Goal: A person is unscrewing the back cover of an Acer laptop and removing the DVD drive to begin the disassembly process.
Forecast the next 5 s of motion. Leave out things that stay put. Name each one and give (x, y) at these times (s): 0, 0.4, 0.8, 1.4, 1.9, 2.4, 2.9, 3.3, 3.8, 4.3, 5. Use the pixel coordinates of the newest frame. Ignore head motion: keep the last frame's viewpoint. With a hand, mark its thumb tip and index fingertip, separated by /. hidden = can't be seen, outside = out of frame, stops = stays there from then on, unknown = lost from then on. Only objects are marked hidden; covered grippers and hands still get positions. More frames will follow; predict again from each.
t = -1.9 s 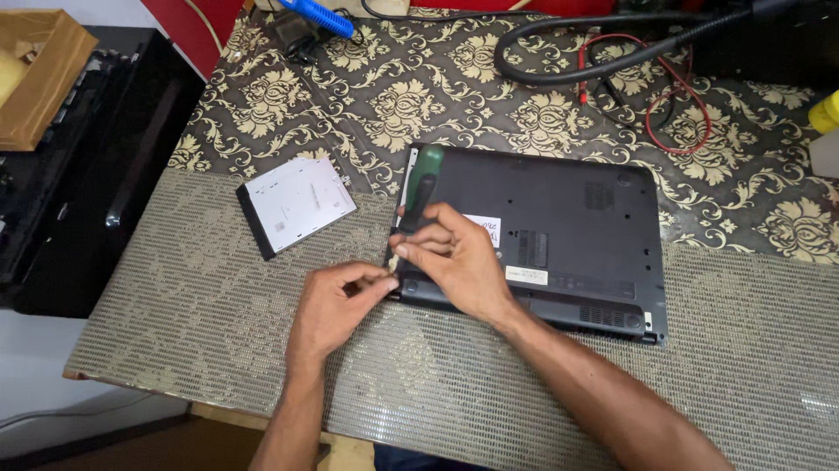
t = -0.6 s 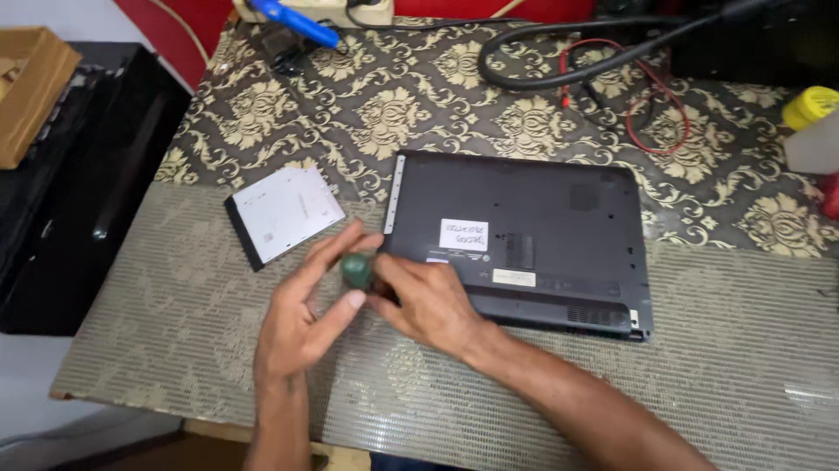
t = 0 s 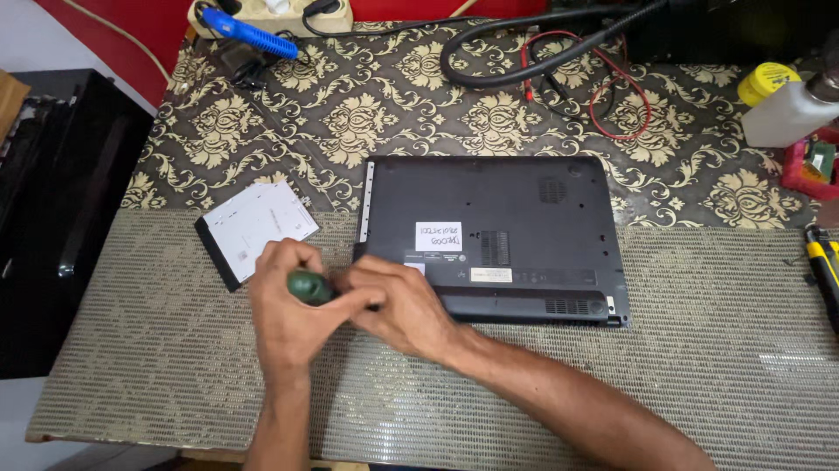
green-handled screwdriver: (316, 288) (328, 282) (330, 281) (335, 275) (328, 272) (317, 289) (329, 288) (324, 279) (342, 257) (395, 204) (685, 174)
left hand: (373, 287)/(318, 277) (334, 322)/(339, 300) (349, 326)/(338, 309) (354, 324)/(338, 299) (351, 320)/(337, 303) (351, 322)/(337, 303) (350, 319)/(339, 299) (352, 322)/(337, 304) (354, 321)/(342, 287) (362, 291)/(363, 283) (364, 282)/(348, 245)
right hand: (352, 307)/(346, 303) (349, 305)/(340, 294) (344, 302)/(339, 292) (346, 299)/(337, 277) (346, 303)/(335, 279) (337, 308)/(328, 281) (353, 306)/(334, 277) (348, 297)/(329, 265) (345, 287)/(344, 269) (379, 246)/(382, 209) (665, 182)/(745, 132)

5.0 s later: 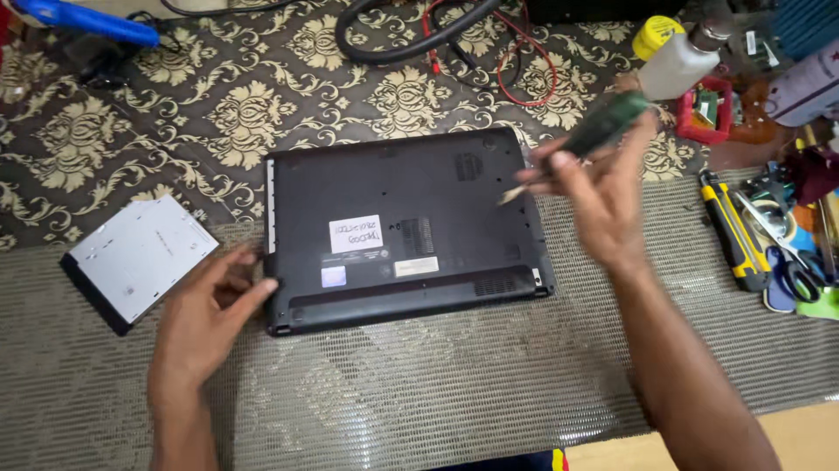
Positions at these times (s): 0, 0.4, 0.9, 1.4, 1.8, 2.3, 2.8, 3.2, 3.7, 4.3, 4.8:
green-handled screwdriver: (582, 140) (600, 153) (573, 189) (614, 87) (565, 93) (544, 95) (533, 101) (540, 82) (563, 63) (554, 69) (558, 60)
left hand: (272, 300)/(247, 260) (277, 292)/(262, 246) stops
right hand: (565, 151)/(631, 91) (573, 173)/(641, 109) (571, 162)/(614, 155) (617, 70)/(678, 31) (553, 88)/(599, 43) (571, 62)/(552, 41) (514, 140)/(519, 132) (519, 125)/(525, 95) (525, 95)/(559, 75) (521, 101)/(536, 71) (536, 71)/(536, 75)

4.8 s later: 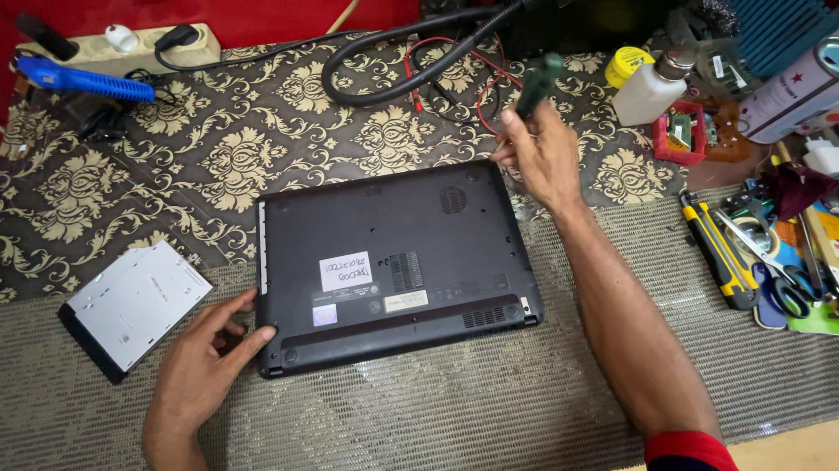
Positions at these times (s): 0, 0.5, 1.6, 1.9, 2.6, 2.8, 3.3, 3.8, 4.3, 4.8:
green-handled screwdriver: (528, 102) (493, 109) (521, 110) (521, 111) (517, 102) (521, 103) (526, 99) (530, 111) (532, 95) (481, 119)
left hand: (269, 335)/(253, 287) (268, 335)/(254, 288) (268, 337)/(252, 288) (268, 335)/(254, 287) (268, 334)/(254, 288) (268, 334)/(252, 288) (269, 335)/(253, 288) (269, 334)/(254, 288) (270, 314)/(265, 281) (380, 249)/(383, 231)
right hand: (509, 114)/(510, 116) (484, 134)/(487, 114) (499, 142)/(497, 109) (491, 142)/(501, 112) (494, 140)/(499, 107) (502, 136)/(507, 110) (506, 138)/(505, 104) (492, 139)/(498, 126) (509, 133)/(515, 106) (449, 160)/(461, 114)

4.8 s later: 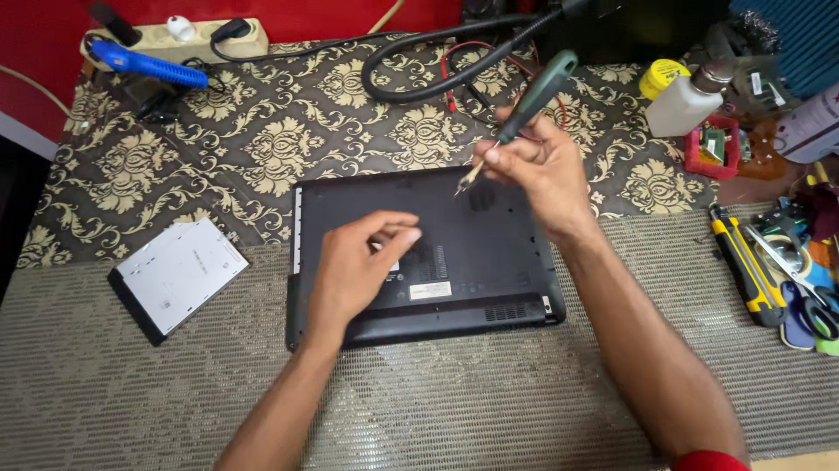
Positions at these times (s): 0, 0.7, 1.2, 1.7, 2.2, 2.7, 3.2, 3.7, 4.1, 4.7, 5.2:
green-handled screwdriver: (519, 118) (476, 146) (500, 116) (444, 112) (425, 121) (438, 112) (433, 120) (441, 123) (424, 120) (432, 120) (448, 98)
left hand: (414, 235)/(417, 218) (425, 226)/(425, 222) (295, 223)/(288, 207) (293, 225)/(287, 207) (292, 225)/(287, 209) (293, 225)/(288, 209) (298, 227)/(289, 209) (298, 227)/(289, 209) (298, 229)/(289, 209) (298, 228)/(289, 210) (300, 226)/(298, 204)
right hand: (486, 154)/(500, 112) (444, 193)/(452, 151) (487, 121)/(519, 78) (429, 136)/(458, 63) (425, 90)/(425, 69) (425, 132)/(427, 77) (425, 157)/(413, 122) (425, 157)/(427, 130) (405, 159)/(409, 133) (413, 159)/(411, 123) (427, 139)/(432, 100)

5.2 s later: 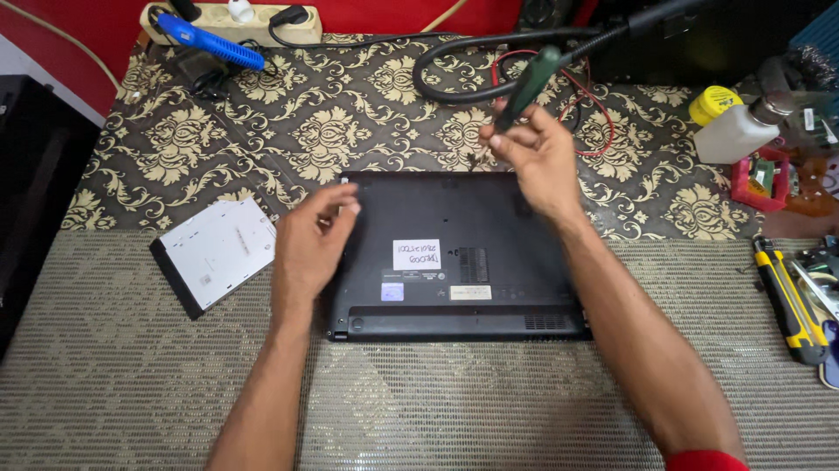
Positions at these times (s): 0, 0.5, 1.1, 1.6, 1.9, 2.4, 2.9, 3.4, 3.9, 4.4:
green-handled screwdriver: (518, 102) (456, 137) (550, 128) (643, 187) (636, 195) hidden hidden hidden hidden hidden
black laptop: (461, 255) (461, 255) (461, 255) (461, 255) (463, 255) (471, 229) (474, 231) (472, 231) (474, 232) (482, 242)
left hand: (356, 214)/(356, 192) (406, 230)/(409, 220) (347, 214)/(353, 192) (346, 237)/(336, 216) (343, 233)/(337, 217) (331, 220)/(319, 190) (320, 227)/(308, 192) (322, 226)/(311, 192) (327, 220)/(316, 192) (330, 230)/(321, 199)
right hand: (490, 140)/(499, 103) (429, 181)/(433, 140) (534, 172)/(550, 142) (649, 217)/(661, 196) (577, 227)/(584, 217) (597, 206)/(612, 175) (613, 213)/(621, 174) (614, 210)/(623, 173) (610, 202)/(624, 172) (620, 206)/(627, 179)

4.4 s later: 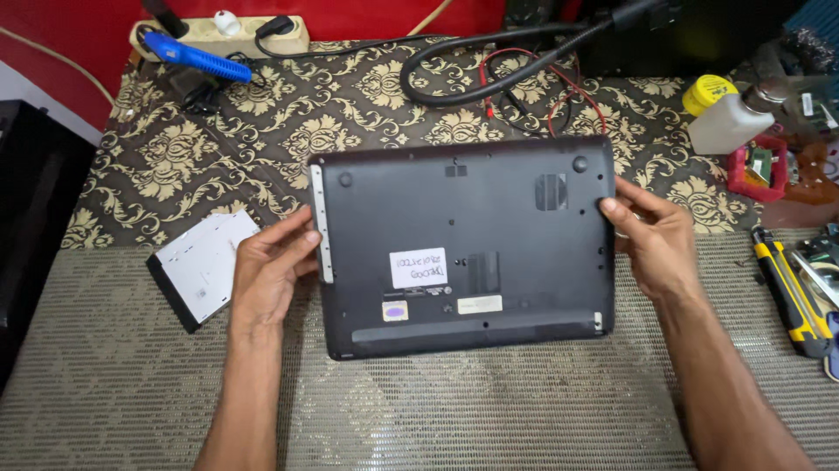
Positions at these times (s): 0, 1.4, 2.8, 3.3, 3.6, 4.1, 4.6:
green-handled screwdriver: hidden (599, 157) (405, 146) (428, 131) (418, 147) (417, 142) (411, 148)
black laptop: (465, 247) (465, 279) stops
left hand: (316, 241)/(307, 210) (336, 261)/(334, 246) stops
right hand: (605, 205)/(614, 176) (589, 173)/(613, 172) (396, 117)/(398, 106) (409, 154)/(413, 104) (396, 179)/(396, 153) (406, 182)/(397, 145) (395, 181)/(396, 155)

